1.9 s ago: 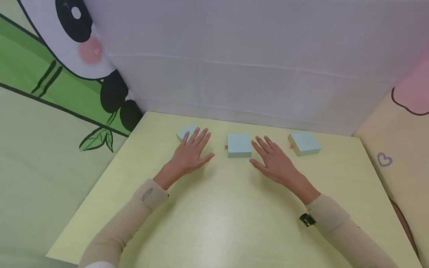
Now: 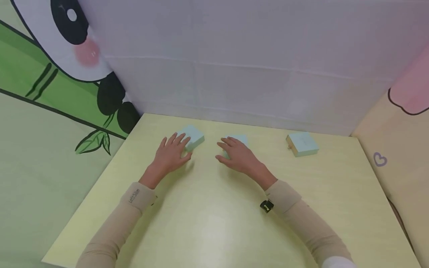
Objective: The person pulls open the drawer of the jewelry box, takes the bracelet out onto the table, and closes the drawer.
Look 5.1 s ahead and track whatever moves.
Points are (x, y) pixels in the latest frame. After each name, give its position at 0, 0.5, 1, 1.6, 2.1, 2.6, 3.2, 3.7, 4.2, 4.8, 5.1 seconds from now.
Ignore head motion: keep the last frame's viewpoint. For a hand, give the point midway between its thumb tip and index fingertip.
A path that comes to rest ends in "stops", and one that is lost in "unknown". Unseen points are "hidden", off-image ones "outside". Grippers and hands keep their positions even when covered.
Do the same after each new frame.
right hand: (212, 150) (206, 150) (200, 150) (192, 148) (193, 148) unknown

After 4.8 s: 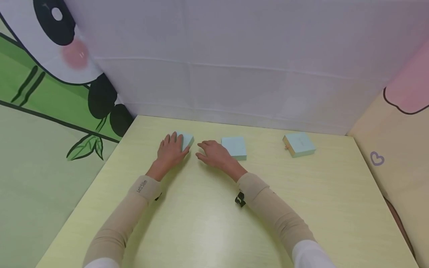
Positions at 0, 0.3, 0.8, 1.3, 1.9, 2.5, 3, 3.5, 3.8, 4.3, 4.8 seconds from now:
left hand: (179, 141) (179, 141) (180, 142) (178, 143) (175, 146) (174, 146) (178, 140) (180, 141) (180, 141) (179, 142) (171, 146)

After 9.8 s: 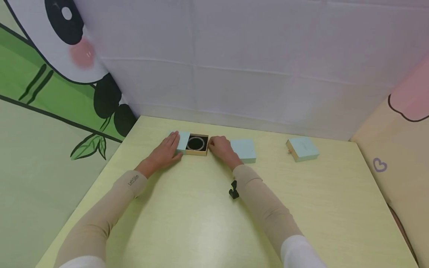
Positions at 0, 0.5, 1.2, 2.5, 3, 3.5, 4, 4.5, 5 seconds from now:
silver bangle bracelet: (196, 144) (196, 144) (196, 144) hidden hidden (195, 144) (194, 145) (191, 148) (189, 157)
right hand: (203, 145) (201, 139) (188, 140) (186, 149) (185, 148) (185, 148) (185, 149) (180, 150) (177, 159)

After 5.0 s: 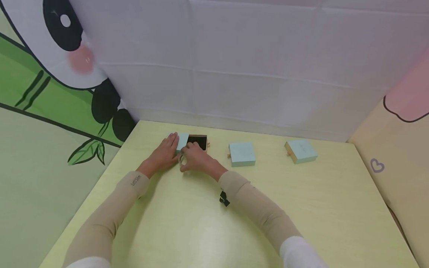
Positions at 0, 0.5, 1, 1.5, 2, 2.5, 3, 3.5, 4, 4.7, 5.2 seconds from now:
right hand: (176, 161) (176, 166) (178, 168) (177, 166) (188, 152) (203, 142) (204, 143) (203, 145) (197, 142) stops

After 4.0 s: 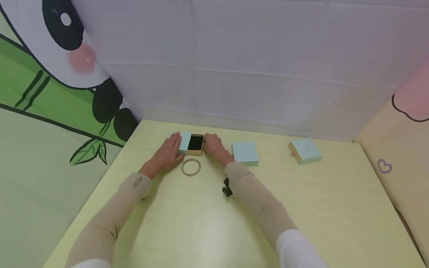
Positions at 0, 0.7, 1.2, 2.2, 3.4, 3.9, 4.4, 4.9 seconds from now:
silver bangle bracelet: (191, 167) (191, 167) (191, 167) (191, 167) (191, 167) (191, 167) (191, 167) (183, 164)
right hand: (199, 142) (199, 141) (197, 141) (185, 143) (197, 152) (201, 155) stops

